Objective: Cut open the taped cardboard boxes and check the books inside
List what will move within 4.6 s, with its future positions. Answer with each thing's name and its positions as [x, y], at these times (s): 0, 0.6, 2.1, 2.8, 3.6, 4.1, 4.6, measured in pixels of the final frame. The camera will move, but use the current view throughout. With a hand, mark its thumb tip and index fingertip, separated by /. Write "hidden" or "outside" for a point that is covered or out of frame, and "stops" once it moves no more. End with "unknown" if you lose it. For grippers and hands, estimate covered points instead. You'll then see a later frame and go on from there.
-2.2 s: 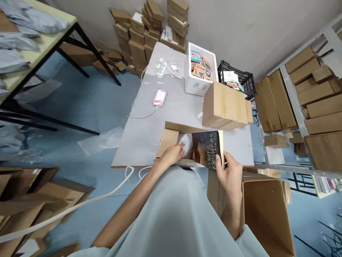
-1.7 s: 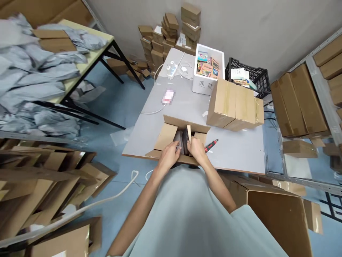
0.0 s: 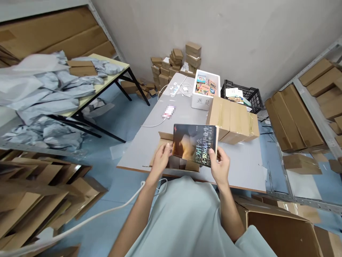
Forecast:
dark-covered paperback book: [194, 144] [206, 116] [224, 131] [217, 123] [219, 121] [221, 123] [214, 116]
right hand: [209, 149]/[207, 151] [216, 144]/[212, 143] unknown

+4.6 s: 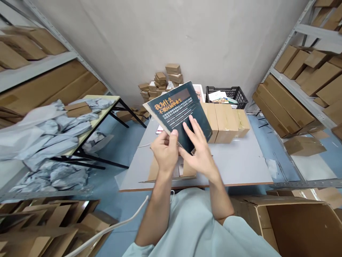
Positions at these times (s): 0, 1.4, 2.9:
dark-covered paperback book: [179, 118] [179, 128] [154, 127]
left hand: [177, 130]/[179, 131] [163, 132]/[169, 133] [134, 126]/[142, 131]
right hand: [180, 142]/[183, 122] [202, 130]/[201, 123] [169, 127]/[178, 122]

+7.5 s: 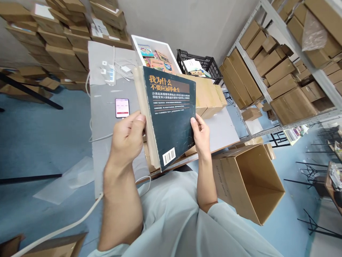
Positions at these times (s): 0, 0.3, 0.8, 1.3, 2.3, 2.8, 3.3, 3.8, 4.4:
dark-covered paperback book: [168, 116] [165, 114] [158, 113] [154, 115] [198, 107] [191, 66] stops
opened cardboard box: [176, 161] [176, 161] [176, 161] [176, 161] [176, 161] [176, 161] [185, 137] outside hidden
right hand: [191, 117]/[186, 112] [187, 117]/[190, 110] [178, 122]/[177, 124] [161, 130]/[166, 118] [222, 96]/[215, 99] [209, 102]/[205, 105] [192, 141]/[189, 140] [165, 173]/[166, 165] outside

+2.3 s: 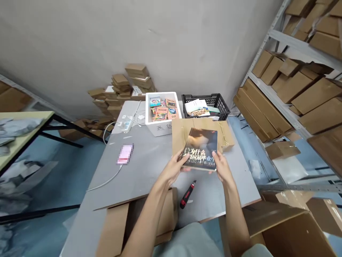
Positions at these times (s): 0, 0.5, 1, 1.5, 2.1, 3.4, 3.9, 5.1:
dark-covered paperback book: [200, 149] [195, 107] stops
opened cardboard box: [138, 223] [138, 223] [147, 225] outside hidden hidden hidden hidden
left hand: [192, 154]/[190, 149] [148, 160]/[137, 156] [88, 241]/[95, 244] outside unknown
right hand: [211, 151]/[207, 151] [202, 153]/[201, 154] [172, 214]/[176, 204] outside unknown

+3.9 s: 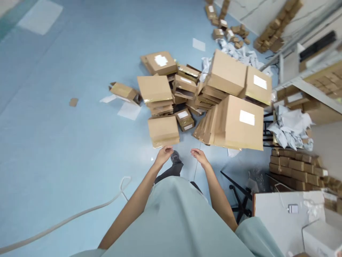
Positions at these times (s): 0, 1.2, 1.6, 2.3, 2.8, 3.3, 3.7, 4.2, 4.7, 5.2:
left hand: [175, 148]/[173, 148] outside outside outside outside outside outside outside outside outside/[268, 240]
right hand: [190, 151]/[190, 151] outside outside outside outside outside outside outside outside outside

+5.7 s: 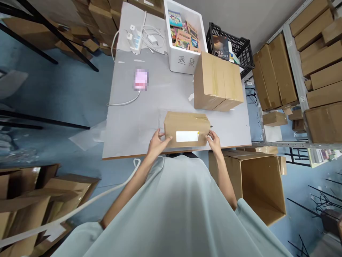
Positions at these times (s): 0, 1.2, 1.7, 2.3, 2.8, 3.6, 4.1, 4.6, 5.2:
small taped cardboard box: [186, 130] [190, 125] [186, 124] [186, 121] [185, 128] [183, 129] [184, 127] [181, 126] [194, 123]
left hand: [170, 135]/[159, 126] [175, 135]/[170, 132] [172, 123]/[168, 120] [163, 124]/[170, 127] unknown
right hand: [206, 135]/[207, 130] [205, 132]/[202, 131] [205, 119]/[203, 120] [202, 130]/[200, 127] [205, 125]/[203, 128] [201, 140]/[197, 139] [205, 125]/[206, 132] unknown

